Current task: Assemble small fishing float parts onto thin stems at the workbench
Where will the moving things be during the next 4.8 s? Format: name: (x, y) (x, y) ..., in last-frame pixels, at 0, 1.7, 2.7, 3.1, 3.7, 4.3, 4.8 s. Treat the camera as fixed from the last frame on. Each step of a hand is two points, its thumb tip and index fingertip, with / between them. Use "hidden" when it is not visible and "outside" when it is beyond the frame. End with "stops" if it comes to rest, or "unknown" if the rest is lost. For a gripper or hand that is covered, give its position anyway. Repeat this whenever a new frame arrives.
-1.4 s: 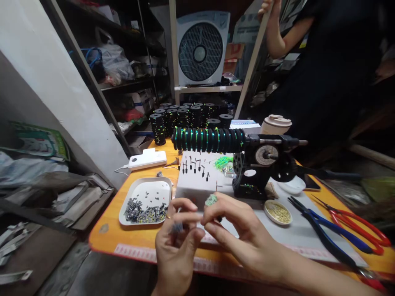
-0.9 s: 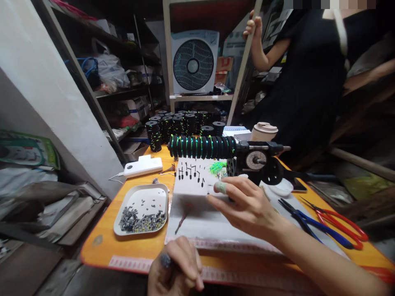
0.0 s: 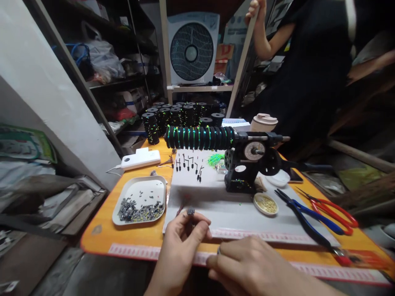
bunch of orange float stoppers on wires: (182, 204) (182, 204) (197, 211) (184, 216) (176, 221) (188, 224) (183, 216)
bunch of dark gray float stoppers: (190, 212) (172, 263) (180, 234) (174, 237) (169, 244) (182, 245) (175, 229)
bunch of pale green float stoppers: hidden (197, 235) (210, 195) (209, 202) (213, 198) (211, 203) (216, 195)
left hand: (208, 217)/(208, 222) (177, 246)/(180, 256) (194, 215)/(194, 223) (191, 221)/(191, 225) (185, 220)/(185, 231) (192, 224)/(195, 233) (177, 222)/(182, 219)
right hand: (212, 265)/(218, 277) (199, 249)/(199, 250) (203, 209)/(198, 213) (204, 221)/(202, 228) (210, 215)/(200, 221) (207, 225)/(199, 230) (215, 215)/(214, 220)

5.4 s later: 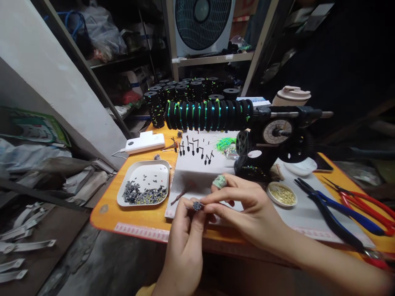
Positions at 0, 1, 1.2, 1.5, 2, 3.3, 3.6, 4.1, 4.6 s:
bunch of dark gray float stoppers: (197, 206) (183, 216) (183, 216) (186, 216) (180, 211) hidden (148, 160) (169, 198) (170, 208)
bunch of pale green float stoppers: (220, 182) (220, 184) (221, 183) (221, 185) (214, 191) (217, 194) (218, 190) stops
left hand: (203, 207)/(206, 209) (192, 212)/(193, 230) (192, 212)/(192, 231) (195, 213)/(196, 228) (188, 210)/(192, 221) (161, 184)/(158, 187) (161, 171)/(160, 174) (195, 203)/(189, 207) (205, 211)/(195, 214)
right hand: (207, 201)/(200, 204) (210, 205)/(203, 209) (210, 204)/(203, 206) (211, 208)/(202, 209) (208, 212)/(203, 216) (210, 209)/(204, 219) (211, 210)/(206, 218) (216, 218)/(223, 228) (216, 215)/(225, 225)

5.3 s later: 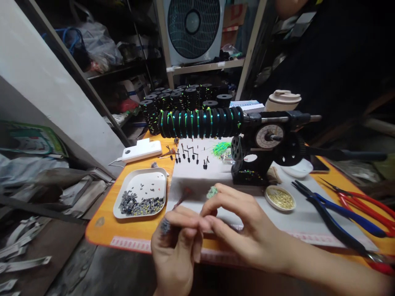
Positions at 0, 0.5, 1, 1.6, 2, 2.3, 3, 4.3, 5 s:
bunch of dark gray float stoppers: (165, 226) (186, 237) (190, 229) (194, 220) (183, 223) (192, 226) (169, 232) hidden (141, 206)
bunch of pale green float stoppers: (212, 193) (232, 161) (198, 227) (210, 192) (210, 194) (209, 198) (207, 203) (208, 200) (211, 201)
left hand: (192, 221)/(198, 226) (198, 236)/(204, 251) unknown
right hand: (208, 217)/(206, 223) (219, 175)/(211, 179) (199, 249)/(194, 251) (202, 216)/(197, 219) (204, 219)/(204, 226) (201, 221)/(195, 224) (203, 224)/(197, 233) (204, 224)/(200, 233) (216, 219)/(209, 230)

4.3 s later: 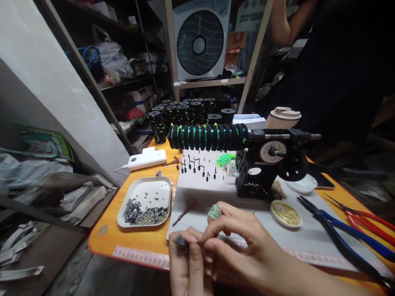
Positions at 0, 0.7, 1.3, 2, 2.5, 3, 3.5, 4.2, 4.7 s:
bunch of orange float stoppers on wires: (186, 210) (186, 210) (194, 210) (199, 230) (181, 231) (186, 249) (188, 248) (187, 245) (197, 224)
bunch of dark gray float stoppers: hidden (148, 214) (181, 219) (188, 235) (172, 238) (177, 253) (178, 250) (176, 250) (176, 221)
bunch of pale green float stoppers: (215, 212) (219, 213) (224, 204) (221, 211) (218, 215) (215, 222) (217, 222) (219, 216) (223, 204)
right hand: (211, 237)/(207, 246) (223, 233)/(217, 244) (215, 225)/(210, 232) (214, 235)/(212, 243) (211, 240)/(206, 246) (211, 240)/(207, 249) (212, 240)/(208, 248) (218, 238)/(214, 245) (220, 233)/(218, 238)

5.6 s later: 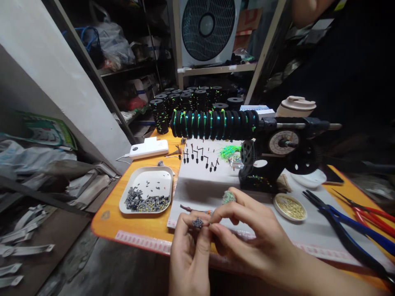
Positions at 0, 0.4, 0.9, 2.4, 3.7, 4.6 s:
bunch of dark gray float stoppers: (197, 224) (195, 226) (185, 224) (145, 220) (191, 218) (184, 223)
left hand: (208, 223)/(210, 225) (205, 228)/(202, 230) (198, 225)/(198, 237) (162, 217)/(161, 219) (199, 223)/(200, 224) (200, 227)/(199, 232)
right hand: (217, 223)/(213, 227) (217, 224)/(212, 230) (214, 226)/(210, 233) (224, 218)/(217, 227) (218, 219)/(209, 226) (217, 224)/(207, 228)

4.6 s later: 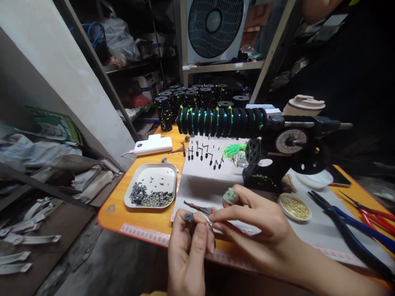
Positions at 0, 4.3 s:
bunch of dark gray float stoppers: (189, 218) (173, 223)
left hand: (205, 222)/(203, 227) (190, 220)/(188, 226)
right hand: (221, 220)/(211, 223) (226, 227)/(219, 234)

